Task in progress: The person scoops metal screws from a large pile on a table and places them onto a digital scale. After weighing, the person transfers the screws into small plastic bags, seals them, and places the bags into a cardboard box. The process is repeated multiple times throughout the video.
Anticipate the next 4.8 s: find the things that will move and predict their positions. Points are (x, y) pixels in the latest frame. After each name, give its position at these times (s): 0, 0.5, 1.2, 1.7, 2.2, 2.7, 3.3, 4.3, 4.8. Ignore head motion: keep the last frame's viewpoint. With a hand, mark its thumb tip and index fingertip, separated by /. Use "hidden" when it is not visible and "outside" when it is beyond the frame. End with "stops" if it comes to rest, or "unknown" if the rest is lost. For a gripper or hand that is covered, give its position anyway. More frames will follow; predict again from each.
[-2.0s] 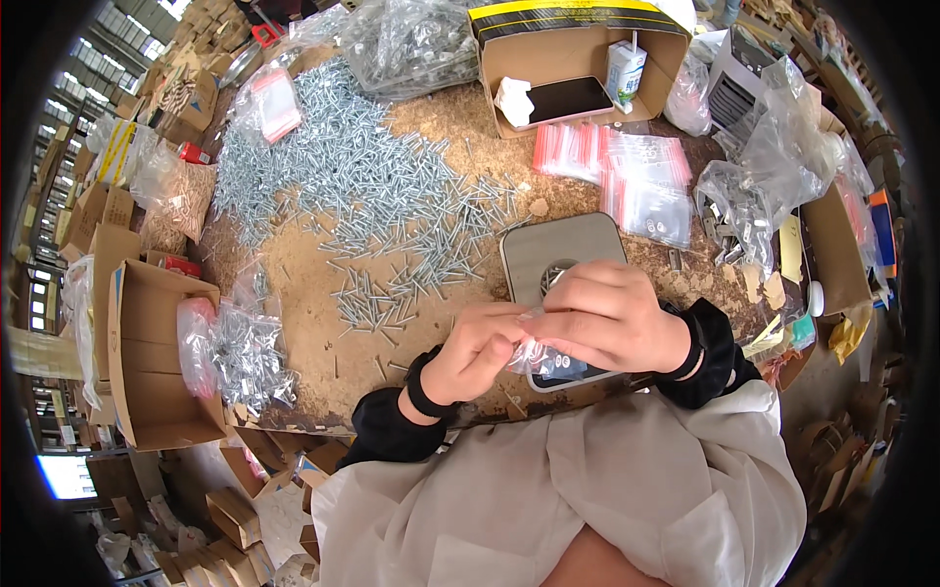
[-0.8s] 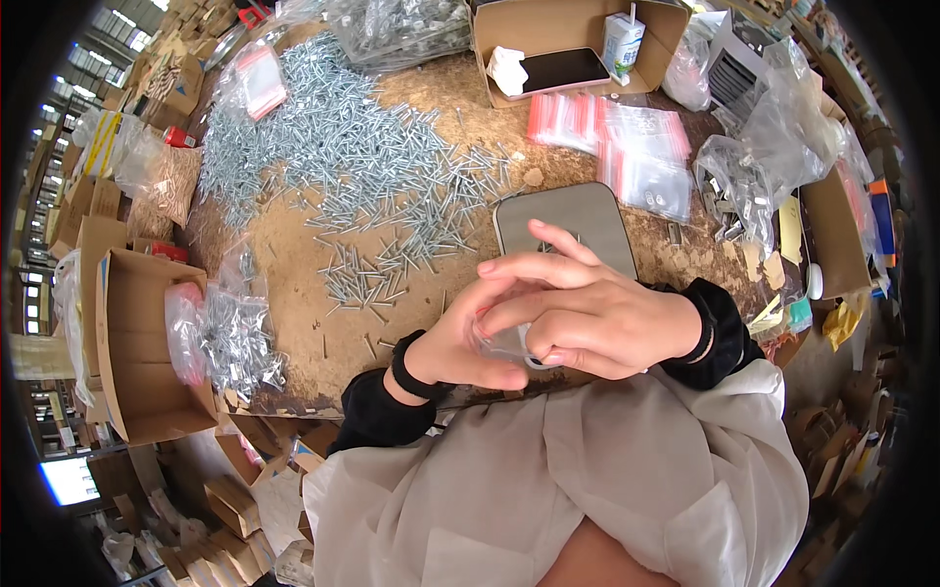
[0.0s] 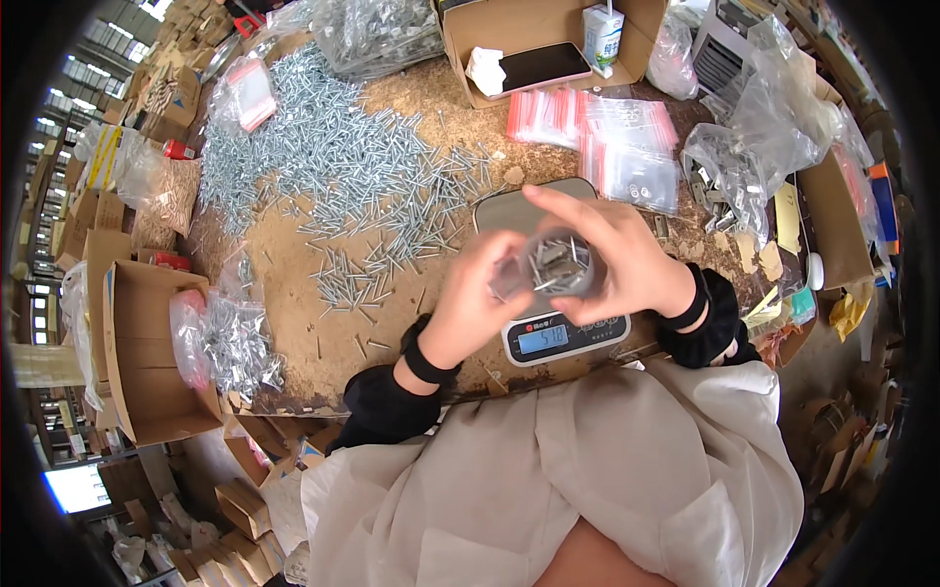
small clear plastic cup: (561, 263) (569, 282) (600, 247) (558, 240) stops
small clear zip bag: (508, 276) (535, 299) (552, 290) (513, 288) (554, 287) (556, 295) (563, 305) (219, 288) (245, 287)
screws and metal clips: (558, 264) (555, 277) (552, 291) (516, 289) (561, 288) hidden hidden hidden hidden
left hand: (534, 293)/(527, 253) (589, 322)/(586, 258) (581, 323)/(583, 270) (559, 303)/(518, 198) (569, 317)/(564, 238) (550, 287)/(542, 276) (557, 309)/(554, 302) (191, 318)/(203, 318) (269, 324)/(213, 303)
right hand: (558, 299)/(525, 192) (550, 323)/(537, 214) (596, 258)/(560, 189) (564, 274)/(541, 203) (574, 317)/(590, 304) (575, 300)/(594, 290) (563, 309)/(576, 297) (583, 303)/(601, 299) (575, 287)/(587, 286)

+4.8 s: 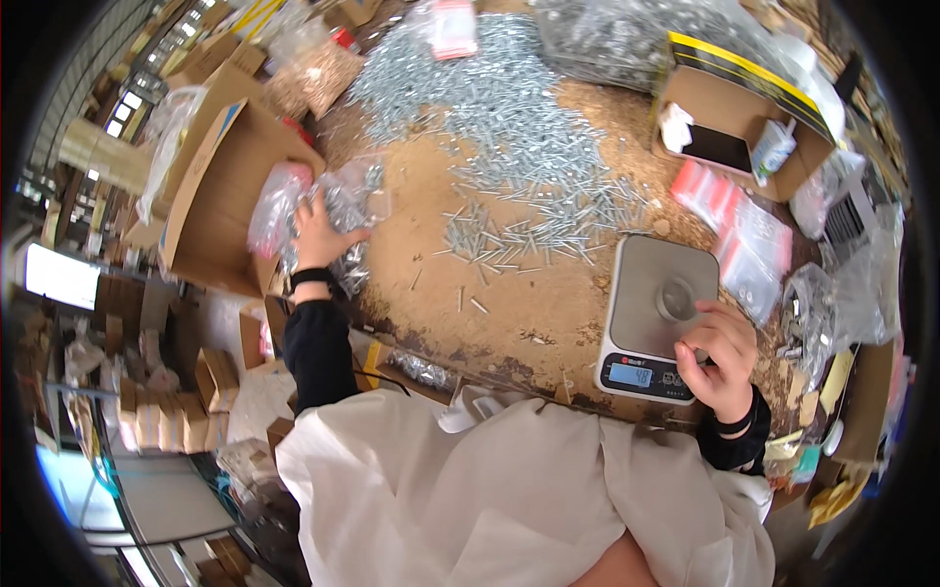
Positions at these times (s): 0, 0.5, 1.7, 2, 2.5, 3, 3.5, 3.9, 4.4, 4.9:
bunch of bagged screws: (347, 205) (335, 217) (398, 368) (398, 368) (398, 368) (398, 368) hidden hidden hidden hidden
bunch of bagged screws: (348, 267) (348, 267) (348, 267) (348, 267) (335, 245) (332, 294) (410, 362) (410, 362) (410, 362) hidden
bunch of bagged screws: hidden hidden (321, 211) (321, 211) (321, 211) (321, 211) (321, 211) (321, 211) (330, 194) (338, 185)
left hand: (363, 235)/(319, 188) (345, 227)/(332, 194) (349, 345)/(328, 345) (333, 276)/(284, 257) (346, 260)/(328, 226) (330, 320)/(309, 295) (377, 378)/(374, 370) (307, 276)/(291, 271) (361, 203)/(313, 196) (381, 175)/(340, 170)
right hand: (679, 340)/(689, 344) (685, 323)/(692, 331) (710, 297)/(715, 295) (703, 307)/(708, 310) (686, 316)/(693, 318) (688, 315)/(695, 317) (698, 303)/(703, 305) (699, 304)/(704, 306) (689, 308)/(695, 311) (696, 311)/(698, 313)

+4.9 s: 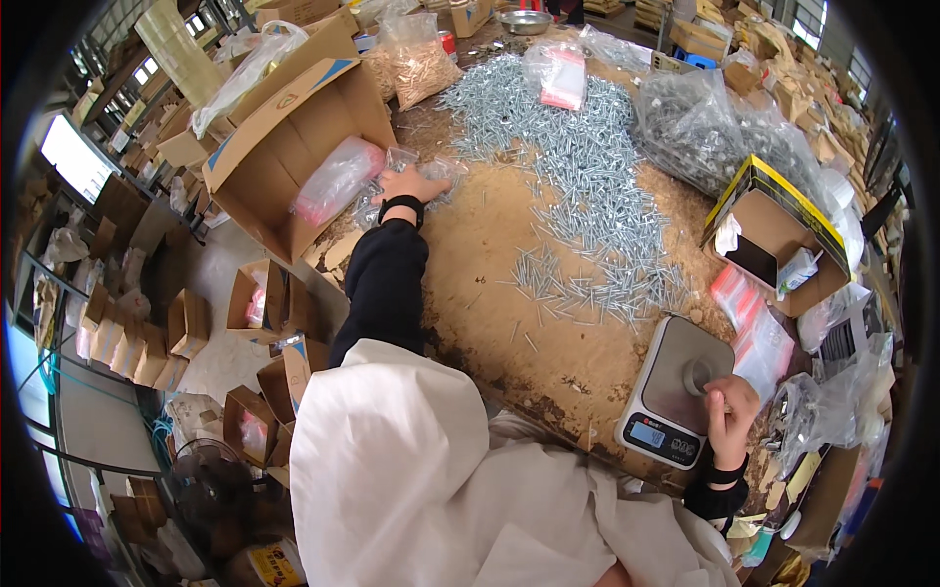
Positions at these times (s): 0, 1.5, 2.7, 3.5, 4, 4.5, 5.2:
bunch of bagged screws: (411, 182) (414, 382) hidden hidden hidden hidden hidden
small bag of screws: hidden (405, 200) (405, 200) (337, 311) hidden hidden hidden
left hand: (451, 189)/(408, 168) (381, 218)/(370, 195) (367, 350)/(358, 346) (343, 311)/(336, 299) (390, 245)/(387, 231) (622, 247)/(647, 214) (606, 252)/(621, 242)
right hand: (711, 391)/(712, 393) (725, 378)/(723, 384) (717, 383)/(717, 386) (712, 390)/(714, 396) (706, 383)/(738, 344) (678, 395)/(703, 349) (680, 396)/(704, 351)

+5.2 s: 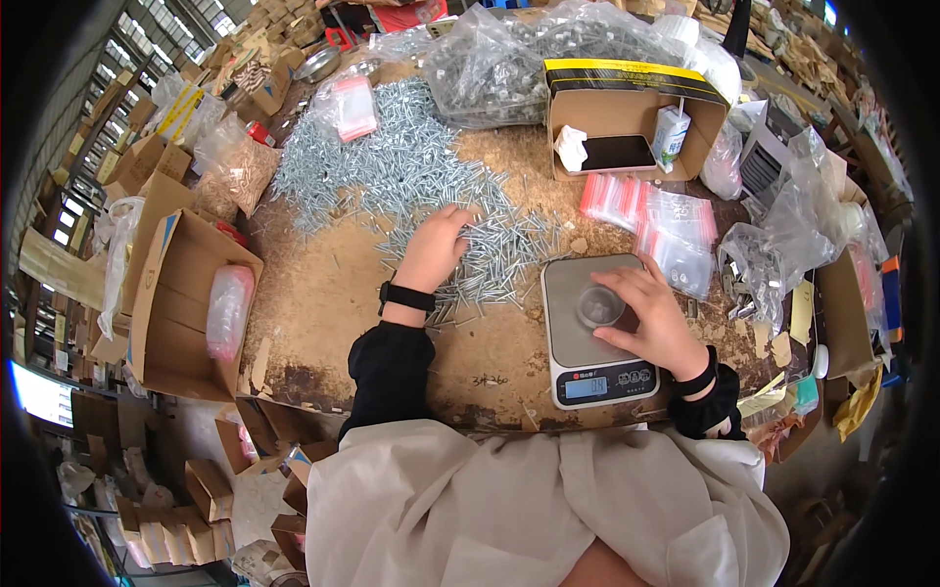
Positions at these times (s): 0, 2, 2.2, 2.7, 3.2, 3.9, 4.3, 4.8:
handful of silver screws: (464, 229) (596, 302) stops
left hand: (462, 240)/(469, 224) (463, 265)/(459, 251) (465, 276)/(460, 260) (471, 286)/(468, 277) (462, 277)/(460, 269) (537, 255)/(536, 232) (475, 231)/(474, 221) (472, 236)/(466, 212)
right hand: (602, 332)/(598, 279) (730, 317)/(738, 308) (731, 316)/(737, 310) (725, 311)/(731, 308) (719, 311)/(726, 306) (728, 317)/(745, 295) (674, 349)/(681, 333) (647, 359)/(655, 352)

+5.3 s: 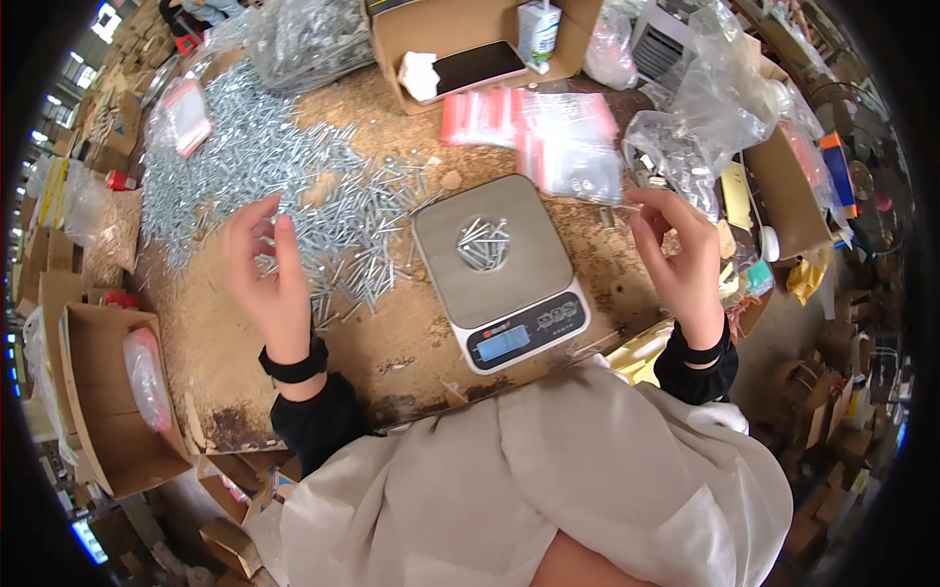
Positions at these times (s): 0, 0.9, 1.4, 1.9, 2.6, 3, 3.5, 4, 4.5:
small metal clips: (607, 217) (613, 218) (607, 226) (632, 278) hidden hidden (640, 269) (476, 235) (476, 235)
left hand: (283, 218)/(275, 203) (342, 230)/(345, 221) (362, 234)/(363, 227) (378, 237)/(377, 231) (382, 238)/(385, 228) (383, 237)/(383, 229) (381, 237)/(382, 230) stops
right hand: (634, 223)/(633, 198) (615, 224)/(618, 207) (603, 237)/(607, 215) (631, 284)/(635, 269) (629, 272)/(646, 285) (631, 259)/(650, 270) (597, 259)/(631, 268) (469, 209)/(486, 196) (549, 180)/(575, 175)

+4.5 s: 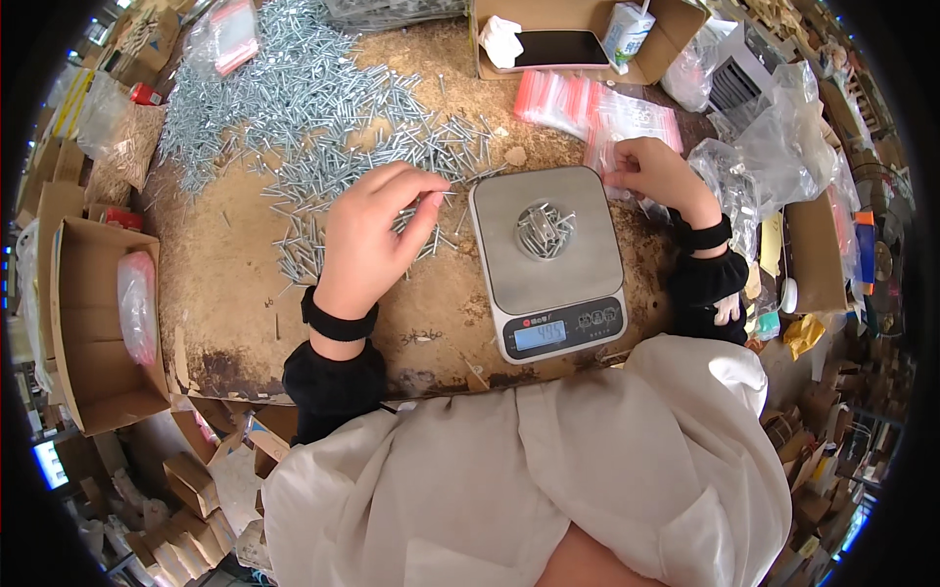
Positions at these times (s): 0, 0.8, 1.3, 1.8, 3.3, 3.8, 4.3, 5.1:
small clear plastic cup: (545, 230) (545, 230) (545, 230) (545, 230) (596, 251) (582, 282) (580, 274) (560, 219)
small clear zip bag: (617, 169) (637, 151) (540, 272) (533, 305) (522, 264) (539, 287) (537, 291) (507, 290)
handful of silver screws: (545, 230) (545, 230) (545, 230) (545, 230) (596, 249) (544, 288) (538, 294) (507, 293)
left hand: (433, 196)/(438, 187) (461, 214)/(460, 193) (531, 287)/(525, 272) (538, 331)/(516, 323) (536, 293)/(519, 179) (576, 327)/(570, 220) (572, 333)/(563, 220) (545, 311)/(530, 186)
right hand: (607, 181)/(633, 182) (644, 139)/(633, 119) (556, 306)/(533, 273) (550, 309)/(542, 299) (592, 291)/(551, 171) (563, 334)/(524, 211) (579, 326)/(535, 198) (570, 258)/(550, 191)

